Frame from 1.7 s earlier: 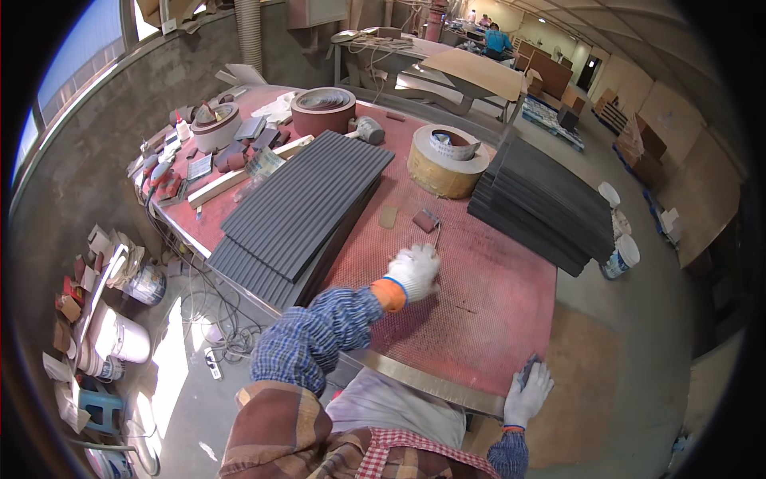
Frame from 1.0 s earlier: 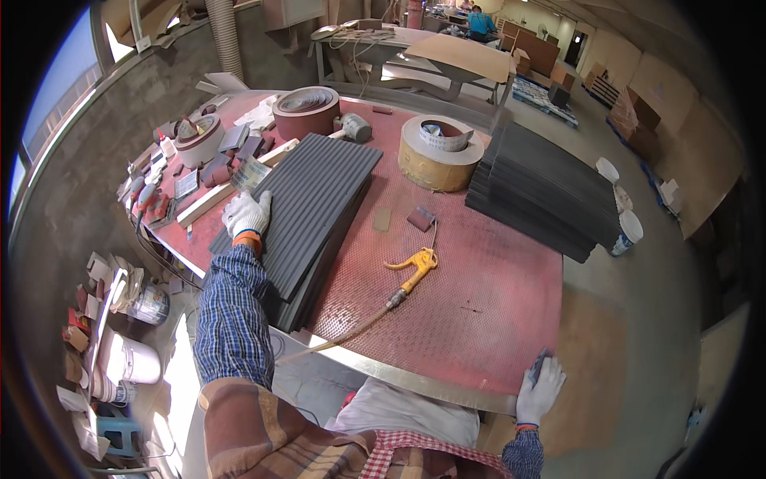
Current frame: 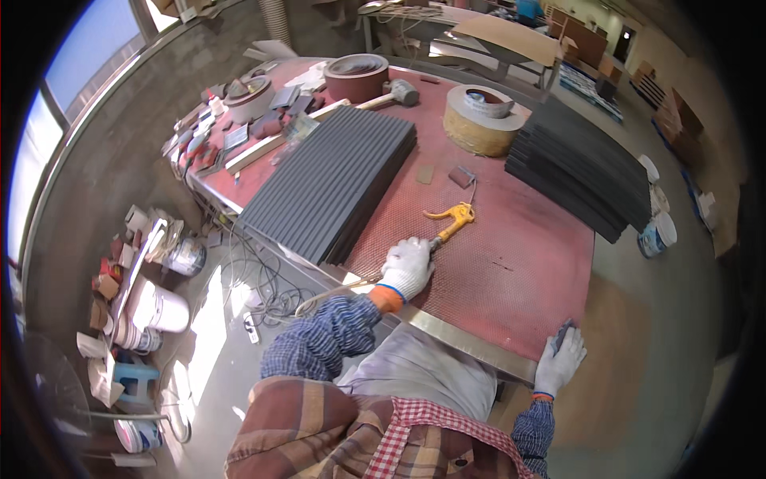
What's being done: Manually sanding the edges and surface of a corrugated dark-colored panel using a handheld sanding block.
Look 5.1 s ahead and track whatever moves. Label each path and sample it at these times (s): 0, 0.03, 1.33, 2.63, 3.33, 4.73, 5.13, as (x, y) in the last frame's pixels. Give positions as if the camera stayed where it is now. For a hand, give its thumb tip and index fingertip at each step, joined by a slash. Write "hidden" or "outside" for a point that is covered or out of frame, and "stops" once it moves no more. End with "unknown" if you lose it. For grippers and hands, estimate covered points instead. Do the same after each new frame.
yellow air blow gun: (456, 220) (457, 221) (558, 392) (515, 406) (518, 411) (510, 409) (502, 411)
purple square sanding sponge: (563, 334) (563, 335) (586, 365) (590, 414) (579, 427) (595, 430) (601, 421)
left hand: (432, 262)/(422, 251) (430, 261)/(420, 252) (531, 387)/(566, 364) (497, 410)/(509, 392) (499, 417)/(510, 401) (492, 414)/(501, 395) (487, 412)/(493, 395)
right hand: (551, 341)/(572, 328) (550, 340)/(571, 328) (597, 396)/(594, 370) (596, 412)/(596, 402) (594, 425)/(584, 415) (593, 418)/(582, 423) (598, 408)/(586, 418)

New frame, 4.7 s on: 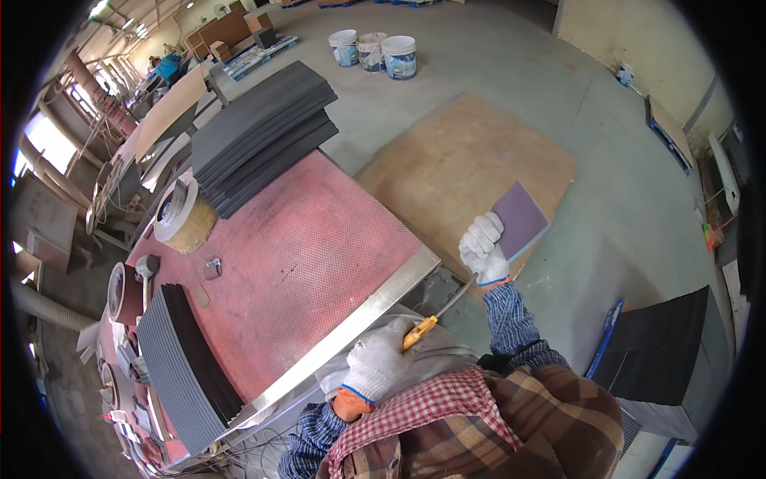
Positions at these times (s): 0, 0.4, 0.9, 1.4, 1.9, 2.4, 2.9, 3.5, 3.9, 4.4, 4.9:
yellow air blow gun: (420, 331) (416, 339) (296, 363) (146, 377) (155, 365) stops
dark corrugated panel: (259, 111) (259, 111) (259, 111) (259, 111) (259, 111) (259, 111) (257, 116) (248, 133) (246, 138) (281, 243) (323, 263)
purple square sanding sponge: (517, 222) (509, 213) (439, 229) (386, 253) (388, 251) (394, 253) (398, 262) (393, 255) (398, 255) (465, 253) (440, 270)
left hand: (423, 344)/(411, 325) (416, 349)/(406, 333) (316, 368)/(301, 351) (160, 378)/(151, 380) (174, 339)/(164, 345) (223, 200)/(212, 191) (269, 140)/(257, 126) (290, 180)/(277, 176) (262, 145)/(269, 143) (259, 275)/(264, 270) (289, 278)/(296, 290)
right hand: (501, 221)/(501, 235) (491, 213)/(496, 230) (462, 204)/(433, 221) (408, 219)/(383, 230) (411, 221)/(387, 229) (422, 226)/(394, 234) (425, 236)/(398, 241) (422, 229)/(393, 237) (424, 229)/(397, 235) (484, 230)/(454, 236) (466, 238)/(437, 251)

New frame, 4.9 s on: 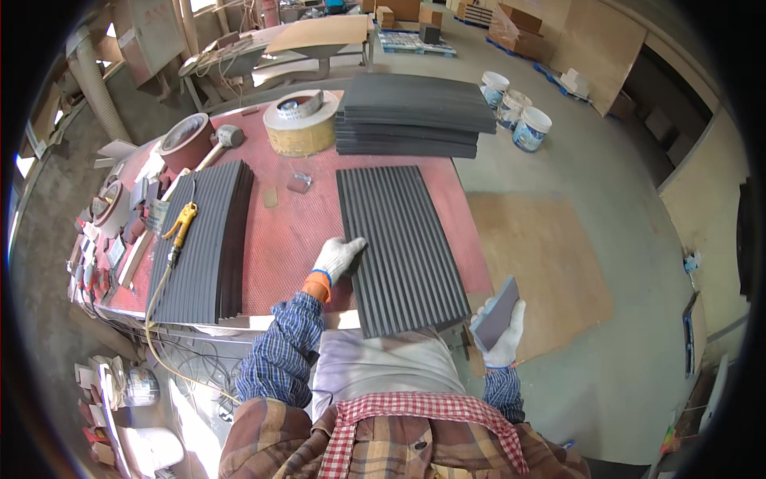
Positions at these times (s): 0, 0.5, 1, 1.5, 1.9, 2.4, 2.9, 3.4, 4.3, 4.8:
purple square sanding sponge: (496, 314) (473, 306) (470, 299) (340, 259) (288, 238) stops
folded red-brown sandpaper strip: (299, 183) (299, 183) (299, 183) (299, 183) (298, 183) (364, 219) (433, 265) (412, 268) (426, 296) (422, 293)
left hand: (362, 240)/(358, 253) (357, 236)/(342, 241) (359, 248)/(346, 241) (333, 252)/(327, 241) (301, 195)/(287, 186) (363, 231)/(351, 200) (409, 291)/(390, 236) (403, 286)/(397, 261) (414, 313)/(406, 279) (416, 317)/(403, 278)
right hand: (525, 303)/(497, 299) (505, 295)/(482, 286) (498, 284)/(474, 280) (404, 263)/(395, 257) (421, 271)/(407, 267) (411, 258)/(403, 251) (445, 266)/(426, 257) (442, 291)/(437, 276) (439, 301)/(422, 290) (428, 306)/(419, 286)

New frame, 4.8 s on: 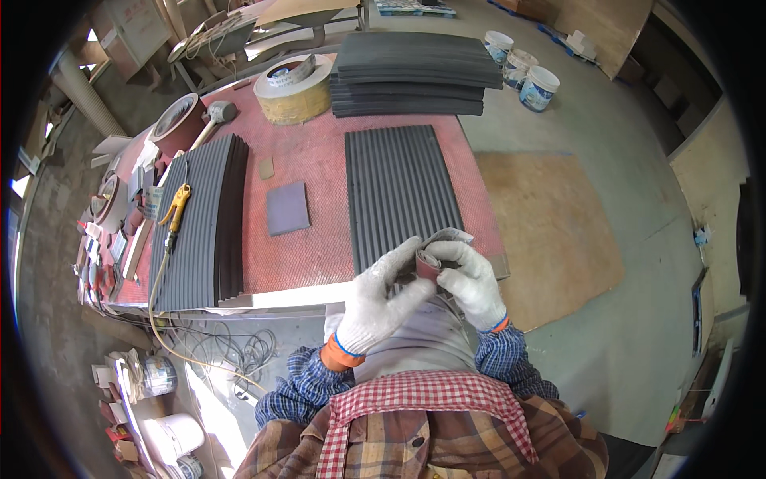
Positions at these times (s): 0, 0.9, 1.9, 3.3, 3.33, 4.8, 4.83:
folded red-brown sandpaper strip: (431, 260) (436, 259) (432, 264) (402, 256) stops
left hand: (425, 286)/(410, 244) (422, 285)/(413, 244) (416, 283)/(417, 249) (382, 258)/(386, 250) (382, 258)/(386, 250) (371, 251)/(379, 248) (376, 253)/(384, 251)
right hand: (438, 274)/(428, 252) (439, 272)/(425, 254) (439, 277)/(431, 260) (440, 283)/(447, 279) (439, 286)/(445, 284) (412, 298)/(445, 240) (410, 296)/(444, 229)

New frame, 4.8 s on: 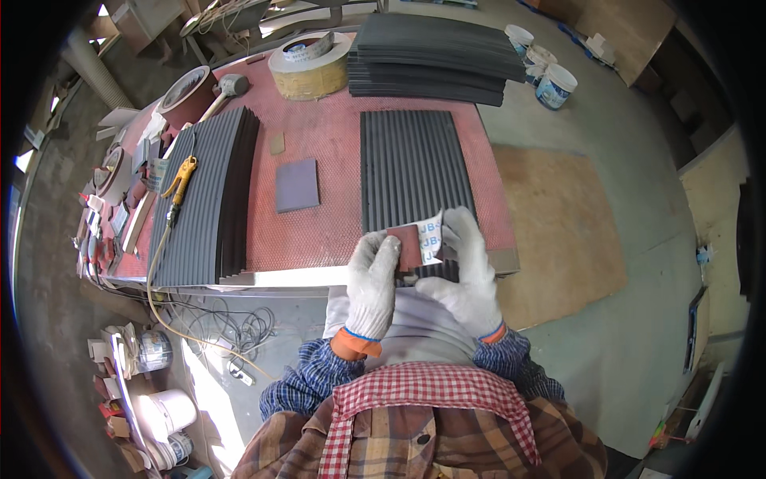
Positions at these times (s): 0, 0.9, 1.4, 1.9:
folded red-brown sandpaper strip: (413, 244) (429, 251) (433, 257) (442, 259)
left hand: (388, 238)/(396, 236) (406, 245)/(410, 242) (416, 250)/(413, 235) (424, 265)/(404, 234)
right hand: (419, 285)/(459, 218) (411, 291)/(448, 212) (427, 282)/(445, 219) (445, 264)/(444, 235)

